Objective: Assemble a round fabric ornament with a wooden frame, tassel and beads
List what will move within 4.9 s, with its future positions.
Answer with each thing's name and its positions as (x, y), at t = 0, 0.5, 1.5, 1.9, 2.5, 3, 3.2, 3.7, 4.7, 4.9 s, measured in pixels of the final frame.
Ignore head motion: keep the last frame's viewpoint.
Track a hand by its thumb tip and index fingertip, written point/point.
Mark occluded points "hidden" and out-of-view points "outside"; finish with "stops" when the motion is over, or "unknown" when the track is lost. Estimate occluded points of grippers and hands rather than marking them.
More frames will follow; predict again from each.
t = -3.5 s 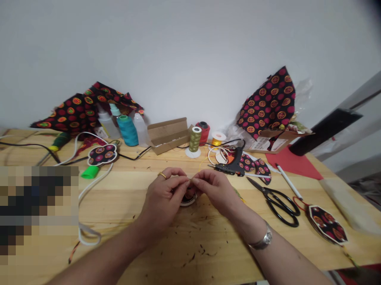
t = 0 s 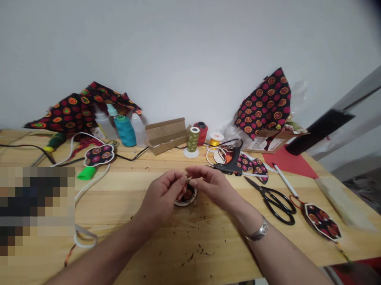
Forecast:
olive green cord loop: (188, 182) (189, 181) (185, 197) (186, 200) (189, 194) (188, 200) (187, 201) (184, 193) (184, 195) (183, 196)
black scissors: (273, 199) (273, 199) (273, 199) (273, 199) (273, 199) (273, 199) (273, 199) (274, 198) (275, 198) (254, 200)
left hand: (188, 177)/(185, 188) (184, 175)/(186, 174) (189, 180)/(193, 183) (192, 181)/(195, 189) (189, 180)/(194, 180) (192, 180)/(195, 184) (193, 180)/(195, 185) (189, 177)/(189, 180) stops
right hand: (189, 181)/(186, 173) (193, 180)/(193, 184) (199, 168)/(193, 170) (187, 186)/(185, 179) (193, 175)/(197, 178) (194, 175)/(196, 179) (193, 176)/(196, 180) (237, 165)/(232, 167) (279, 206)/(271, 197) (248, 210)/(244, 201)

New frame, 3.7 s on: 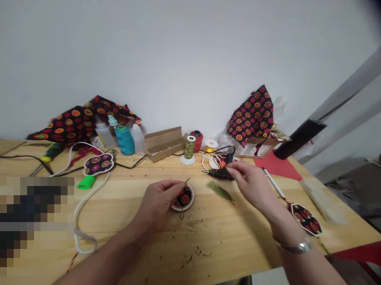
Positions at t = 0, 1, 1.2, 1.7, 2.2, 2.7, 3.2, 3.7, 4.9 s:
olive green cord loop: (183, 198) (184, 200) (182, 201) (184, 213) (186, 218) (182, 205) (173, 196) (177, 211) (178, 212)
black scissors: (262, 200) (265, 200) (245, 201) (214, 220) (211, 223) (219, 213) (202, 189) (207, 184) (227, 215)
left hand: (188, 183)/(187, 186) (190, 185)/(189, 188) (190, 185)/(188, 187) (193, 192)/(194, 195) (194, 199)/(199, 204) (187, 186)/(189, 193) (178, 174)/(178, 181) (192, 187)/(194, 195) (192, 190)/(193, 196)
right hand: (230, 170)/(226, 173) (269, 207)/(262, 200) (241, 211)/(237, 204) (209, 246)/(215, 234) (207, 241)/(207, 232) (207, 225)/(212, 223) (188, 185)/(192, 194) (192, 198)/(201, 188) (217, 228)/(221, 223)

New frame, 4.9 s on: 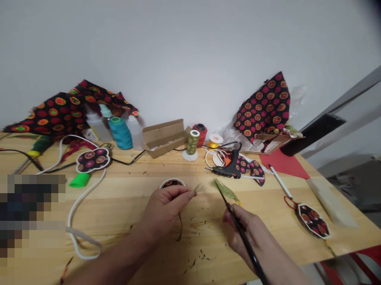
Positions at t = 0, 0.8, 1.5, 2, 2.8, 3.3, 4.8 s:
olive green cord loop: (181, 217) (184, 224) (185, 224) (182, 226) (182, 225) (182, 219) (201, 181)
black scissors: (236, 222) (216, 228) (217, 231) (217, 232) (218, 232) (265, 209) (270, 204)
left hand: (196, 193)/(197, 198) (201, 202)/(209, 205) (201, 206)/(210, 210) (201, 205)/(207, 214) (200, 205)/(203, 213) (198, 195)/(198, 203) (197, 191)/(199, 197)
right hand: (223, 234)/(228, 228) (206, 242)/(222, 243) (202, 247)/(225, 250) (206, 247)/(225, 252) (207, 238)/(223, 252) (256, 207)/(269, 221) (209, 168)/(209, 173)

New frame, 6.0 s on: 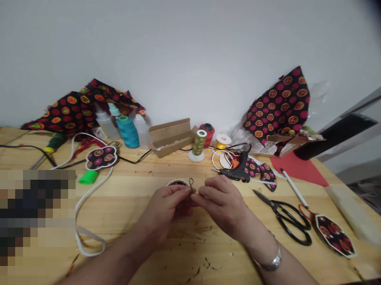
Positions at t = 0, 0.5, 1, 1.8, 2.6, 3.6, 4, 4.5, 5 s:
olive green cord loop: (192, 185) (199, 196) (198, 193) (200, 196) (201, 197) (205, 191) (206, 190) (206, 190) (202, 194)
left hand: (195, 189)/(194, 194) (190, 185)/(194, 187) (201, 197)/(204, 212) (202, 199)/(205, 210) (203, 200)/(208, 195) (205, 201)/(204, 206) (206, 205)/(203, 209) (209, 206)/(207, 204) (204, 198)/(206, 200)
right hand: (198, 199)/(193, 201) (203, 185)/(203, 191) (200, 188)/(197, 190) (199, 194)/(200, 195) (206, 184)/(209, 186) (208, 182)/(211, 186) (212, 177)/(215, 183) (213, 176)/(216, 182) (200, 190)/(204, 198)

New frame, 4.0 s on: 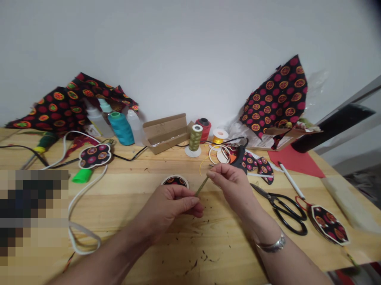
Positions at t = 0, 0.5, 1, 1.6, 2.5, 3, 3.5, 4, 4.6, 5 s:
olive green cord loop: (202, 185) (202, 185) (197, 189) (193, 189) (162, 166) (162, 179) (171, 176) (179, 182) (187, 184) (187, 185)
round wood-framed fabric ornament: (175, 187) (175, 187) (175, 187) (175, 187) (173, 192) (183, 193) (186, 190) (187, 191) (188, 193) (187, 201)
left hand: (202, 200)/(199, 204) (204, 200)/(203, 199) (199, 193)/(202, 195) (197, 192)/(197, 196) (168, 167)/(165, 165) (170, 175)/(171, 170) (175, 178)/(177, 174) (182, 183)/(185, 186) stops
right hand: (208, 172)/(211, 178) (208, 171)/(212, 177) (196, 186)/(200, 193) (195, 185)/(196, 191) (186, 193)/(192, 205) (195, 190)/(197, 195) (198, 186)/(199, 192) (198, 184)/(198, 184) (194, 183)/(192, 185) (192, 191)/(190, 194)

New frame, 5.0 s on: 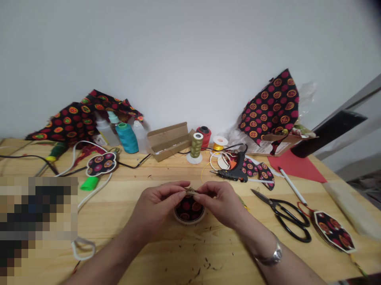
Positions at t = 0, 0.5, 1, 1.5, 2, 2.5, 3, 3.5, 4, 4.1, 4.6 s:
olive green cord loop: (189, 191) (184, 184) (180, 181) (188, 195) (182, 183) (187, 189) (186, 192) (185, 191) (193, 211) (195, 215) (198, 220)
round wood-framed fabric ornament: (189, 207) (189, 206) (193, 203) (191, 224) (193, 208) (199, 185) (197, 184) (192, 187) (200, 209) (203, 212) (203, 219)
left hand: (185, 192)/(189, 193) (180, 188)/(184, 187) (180, 184)/(182, 185) (191, 195)/(189, 202) (180, 186)/(182, 185) (183, 192)/(188, 193) (187, 191)/(190, 191) (187, 191)/(188, 191) (193, 210)/(198, 221) (193, 215)/(200, 229) (197, 219)/(203, 232)
right hand: (194, 197)/(193, 200) (196, 197)/(195, 201) (199, 190)/(199, 193) (194, 208)/(194, 211) (199, 201)/(200, 204) (204, 187)/(202, 190) (199, 198)/(194, 195) (193, 208)/(185, 201) (203, 190)/(197, 185) (200, 197)/(195, 195) (201, 203)/(199, 207)

